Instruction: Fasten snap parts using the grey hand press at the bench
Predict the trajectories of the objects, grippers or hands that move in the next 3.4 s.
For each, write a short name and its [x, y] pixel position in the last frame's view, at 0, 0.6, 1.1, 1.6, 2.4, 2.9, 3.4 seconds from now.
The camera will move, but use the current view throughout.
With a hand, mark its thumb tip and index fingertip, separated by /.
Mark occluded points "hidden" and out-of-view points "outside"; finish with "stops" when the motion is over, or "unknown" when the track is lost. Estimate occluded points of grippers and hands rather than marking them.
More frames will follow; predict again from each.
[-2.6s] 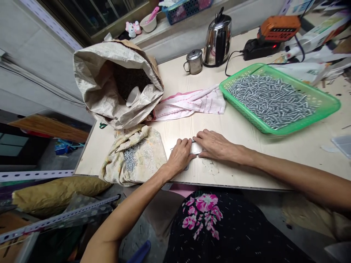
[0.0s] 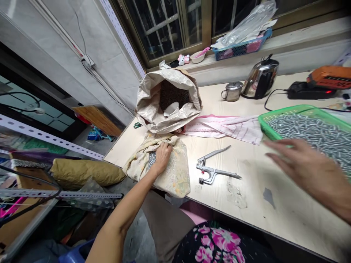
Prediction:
grey metal hand press: [211, 169] [211, 168] [212, 168] [212, 169] [213, 171] [213, 170] [219, 169]
left hand: [170, 149]/[171, 151] [168, 150]/[170, 152] [202, 175]/[199, 176] [205, 177]/[202, 181] [206, 179]/[201, 183] [209, 176]/[206, 172] [225, 177]/[227, 164]
right hand: [269, 158]/[258, 144] [222, 172]/[222, 175] [227, 172]/[223, 176] [225, 171]/[222, 175] [226, 182]/[217, 155] [224, 177]/[217, 161] [231, 177]/[231, 167]

